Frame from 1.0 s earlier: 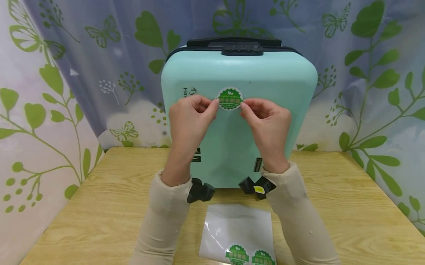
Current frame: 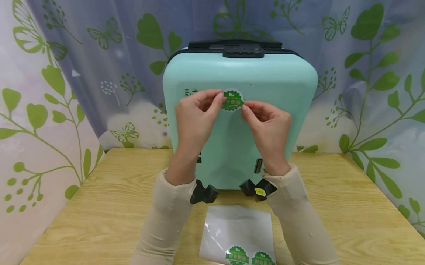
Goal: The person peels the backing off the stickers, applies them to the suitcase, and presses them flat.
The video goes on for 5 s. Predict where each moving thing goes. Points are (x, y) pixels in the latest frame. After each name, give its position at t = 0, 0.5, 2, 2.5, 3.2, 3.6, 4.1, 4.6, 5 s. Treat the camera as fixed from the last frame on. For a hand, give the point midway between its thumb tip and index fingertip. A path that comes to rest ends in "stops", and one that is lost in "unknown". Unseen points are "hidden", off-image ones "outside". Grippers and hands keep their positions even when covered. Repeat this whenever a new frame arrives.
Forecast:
left hand: (224, 96) (234, 96) (237, 131) (232, 165) (228, 210) (226, 223) (224, 236) (224, 247) (225, 247)
right hand: (241, 106) (240, 107) (248, 159) (244, 190) (243, 214) (240, 226) (236, 238) (236, 242) (236, 243)

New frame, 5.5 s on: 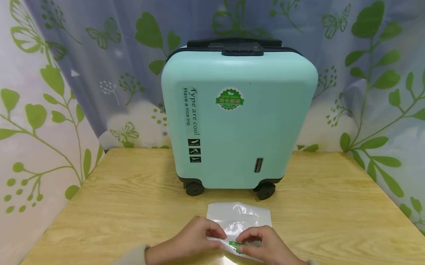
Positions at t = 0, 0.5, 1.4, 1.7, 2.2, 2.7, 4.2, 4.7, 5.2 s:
round green sticker: (236, 246) (236, 236) (237, 234) (237, 234) hidden hidden hidden hidden hidden
left hand: (225, 238) (225, 228) (225, 226) (226, 225) (226, 225) (227, 226) (227, 229) stops
right hand: (236, 240) (233, 232) (234, 228) stops

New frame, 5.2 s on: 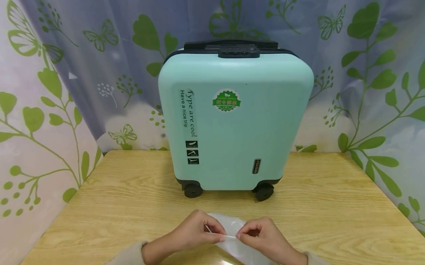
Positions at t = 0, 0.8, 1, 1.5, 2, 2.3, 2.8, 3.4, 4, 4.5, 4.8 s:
glossy white sticker backing sheet: (233, 238) (233, 237) (232, 237) (235, 238) (235, 238) (235, 238) (235, 239) (235, 239) (237, 240) (236, 231) (236, 229)

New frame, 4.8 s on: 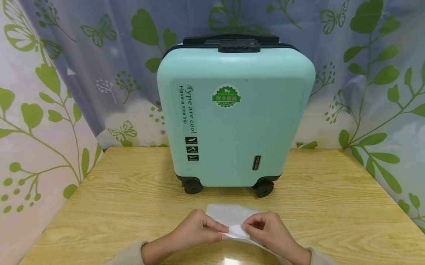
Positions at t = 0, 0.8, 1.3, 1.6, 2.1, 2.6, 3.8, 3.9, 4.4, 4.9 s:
round green sticker: (238, 231) (240, 229) (243, 229) (244, 228) (243, 224) (245, 209) (245, 200) (245, 200) (242, 200) (238, 203)
glossy white sticker backing sheet: (236, 226) (236, 224) (237, 226) (240, 234) (238, 229) (239, 233) stops
left hand: (227, 229) (228, 232) (227, 237) (226, 242) (224, 248) (225, 245) (236, 203) (235, 202) (232, 195) (231, 192)
right hand: (240, 222) (243, 219) (246, 216) (246, 216) (245, 212) (248, 198) (250, 189) (250, 189) (247, 193) (241, 200)

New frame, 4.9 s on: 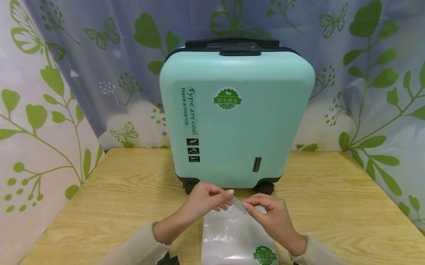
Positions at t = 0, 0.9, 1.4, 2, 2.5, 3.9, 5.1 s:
round green sticker: (238, 204) (237, 203) (235, 205) (230, 194) (229, 185) (227, 158) (226, 132)
left hand: (232, 193) (232, 199) (229, 200) (221, 189) (219, 182) (217, 160) (217, 132)
right hand: (241, 201) (240, 206) (238, 208) (240, 202) (240, 189) (238, 160) (237, 134)

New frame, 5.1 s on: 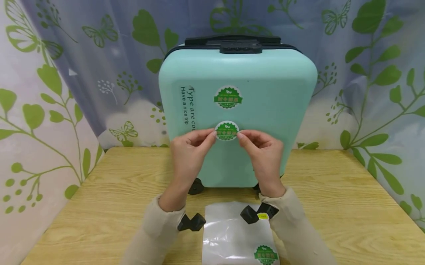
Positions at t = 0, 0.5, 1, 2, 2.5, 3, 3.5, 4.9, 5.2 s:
round green sticker: (226, 131) (227, 127) (226, 125) stops
left hand: (217, 132) (217, 129) (217, 126) stops
right hand: (237, 134) (237, 130) (236, 128) (236, 126) stops

